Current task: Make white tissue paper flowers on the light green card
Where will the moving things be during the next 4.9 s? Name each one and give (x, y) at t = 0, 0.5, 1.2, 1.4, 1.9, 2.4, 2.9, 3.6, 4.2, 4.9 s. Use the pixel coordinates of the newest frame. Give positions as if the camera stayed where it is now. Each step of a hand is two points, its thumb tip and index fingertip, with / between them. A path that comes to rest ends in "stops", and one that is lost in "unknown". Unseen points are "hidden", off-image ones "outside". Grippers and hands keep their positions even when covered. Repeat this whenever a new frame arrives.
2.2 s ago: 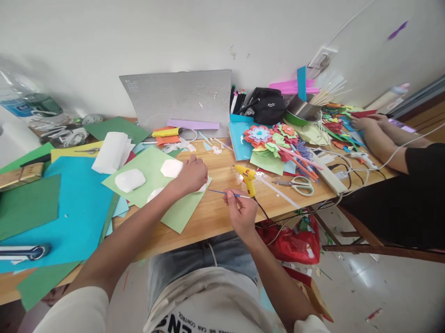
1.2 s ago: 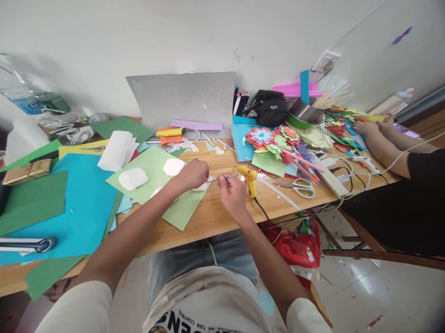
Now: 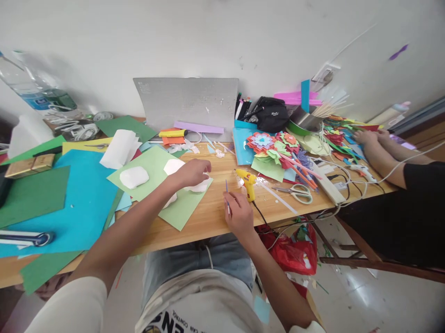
thin blue paintbrush: (227, 197) (220, 198) (220, 198) (220, 198) (220, 198) (210, 213) (234, 199) (232, 203) (223, 200) (222, 196)
small white tissue petal: hidden hidden hidden (222, 135) (194, 159) (198, 182) (201, 183) (200, 187) (206, 183) hidden
left hand: (206, 177)/(208, 174) (212, 148)/(216, 147) (218, 147)/(220, 148) (219, 140)/(219, 140) (191, 153)/(197, 158) (198, 184)/(198, 182) (202, 187)/(201, 185) (202, 187)/(201, 186) (205, 181)/(208, 178) (204, 182)/(209, 179)
right hand: (229, 204)/(222, 195) (228, 204)/(218, 195) (226, 203)/(219, 193) (226, 202)/(219, 194) (225, 201)/(215, 195) (219, 216)/(216, 215) (236, 202)/(237, 202) (233, 207)/(234, 206) (225, 206)/(224, 204) (224, 201)/(222, 199)

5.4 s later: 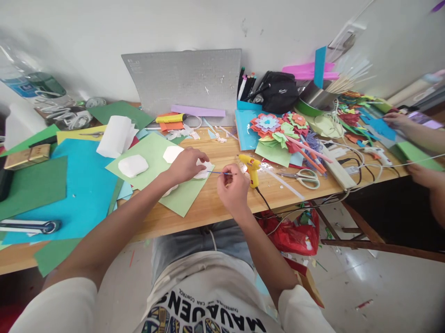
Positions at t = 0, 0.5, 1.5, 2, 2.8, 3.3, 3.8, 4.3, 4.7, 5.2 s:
thin blue paintbrush: (222, 173) (222, 164) (232, 169) (234, 194) (238, 192) (228, 185) (224, 178) (224, 182) (220, 179) (217, 168)
small white tissue petal: hidden hidden hidden (220, 139) (213, 142) (190, 171) (196, 166) (200, 165) hidden hidden
left hand: (205, 167)/(207, 163) (204, 165)/(205, 168) (204, 164)/(205, 167) (215, 141)/(216, 139) (211, 142)/(209, 143) (197, 176)/(196, 179) (200, 169)/(200, 172) (202, 166)/(201, 168) (200, 165)/(200, 168) (196, 158)/(199, 156)
right hand: (223, 176)/(223, 175) (224, 166)/(223, 165) (233, 171)/(233, 171) (237, 199)/(233, 196) (240, 197)/(237, 195) (230, 189)/(226, 187) (226, 183)/(224, 179) (227, 187)/(223, 185) (223, 183)/(218, 180) (218, 170)/(214, 169)

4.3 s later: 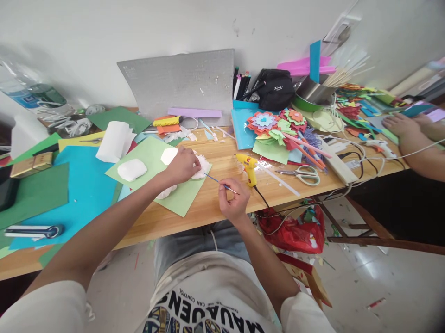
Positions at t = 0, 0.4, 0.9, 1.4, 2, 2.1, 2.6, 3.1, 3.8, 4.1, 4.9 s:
thin blue paintbrush: (220, 182) (216, 179) (212, 169) (208, 161) (211, 164) (210, 166) (211, 167) (206, 166) (203, 164) (222, 166) (231, 186)
left hand: (199, 167)/(198, 169) (197, 167)/(197, 169) (192, 160)/(195, 157) (193, 173)/(188, 157) (192, 175)/(187, 156) (191, 176)/(187, 155) (192, 182)/(194, 179) (199, 176)/(199, 171) (201, 176)/(198, 171) (199, 170)/(198, 171) (199, 179)/(198, 182)
right hand: (223, 187)/(219, 186) (219, 183)/(214, 180) (214, 171)/(209, 170) (209, 159)/(207, 160) (212, 163)/(211, 165) (213, 166)/(212, 168) (211, 168)/(209, 169) (209, 165)/(208, 167) (205, 162)/(201, 165) (222, 166)/(220, 168) (233, 189)/(229, 189)

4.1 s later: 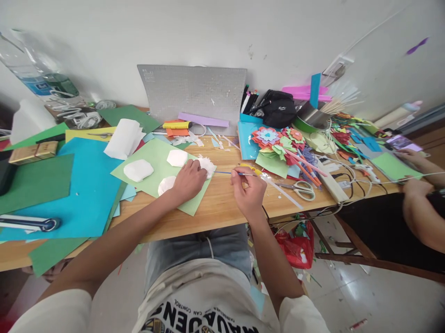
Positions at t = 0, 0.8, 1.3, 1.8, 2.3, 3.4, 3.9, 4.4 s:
thin blue paintbrush: (234, 173) (244, 193) (253, 197) (259, 204) (244, 232) (231, 213) (226, 193) (224, 197)
left hand: (206, 175)/(204, 175) (204, 184)/(204, 186) (203, 188)/(207, 181) (217, 195)/(221, 190) (206, 225)/(203, 234) (164, 266)/(151, 286) (109, 308)/(115, 307) unknown
right hand: (234, 173)/(231, 175) (239, 196)/(236, 196) (243, 198)/(240, 198) (253, 203)/(249, 203) (247, 222)/(243, 224) (238, 224)/(229, 217) (228, 201)/(220, 195) (230, 191)/(227, 187)

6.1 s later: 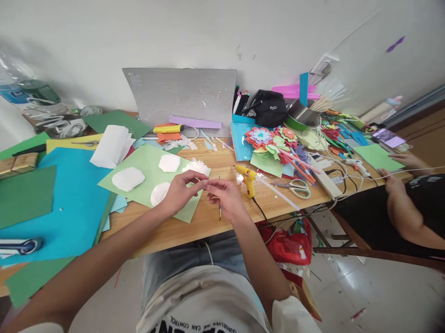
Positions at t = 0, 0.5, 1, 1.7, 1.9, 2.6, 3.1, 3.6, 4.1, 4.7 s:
yellow hot glue gun: (248, 176) (248, 176) (248, 176) (248, 176) (248, 176) (248, 176) (246, 176) (227, 183) (209, 189) (209, 188)
small white tissue petal: (207, 183) (197, 185) (199, 182) (200, 184) (199, 184) (184, 173) (183, 173) (188, 188) stops
left hand: (208, 182)/(207, 182) (198, 180)/(197, 181) (196, 178)/(197, 178) (199, 182)/(200, 177) (198, 185)/(197, 185) (186, 172)/(185, 174) (184, 172)/(183, 175) (189, 190)/(190, 192) (183, 188)/(186, 190) (183, 187)/(186, 189)
right hand: (205, 186)/(205, 186) (196, 188)/(199, 186) (200, 184)/(201, 187) (201, 185)/(201, 188) (202, 187)/(201, 189) (259, 204)/(264, 201) (242, 183)/(246, 189) (227, 193)/(225, 189) (212, 197)/(211, 194) (212, 195)/(211, 193)

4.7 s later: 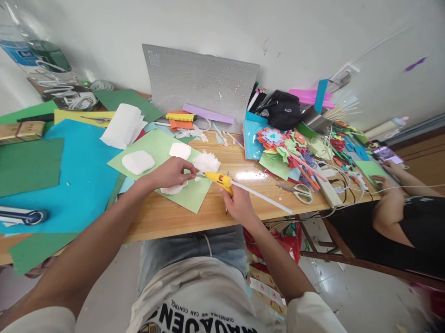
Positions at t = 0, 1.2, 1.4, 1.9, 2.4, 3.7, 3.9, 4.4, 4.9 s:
yellow hot glue gun: (221, 180) (225, 179) (226, 179) (229, 180) (232, 182) stops
right hand: (222, 188)/(220, 186) (225, 186)/(224, 183) (227, 187)/(226, 185) (229, 188)/(229, 185) (232, 190)/(231, 186) (235, 186)/(233, 184) stops

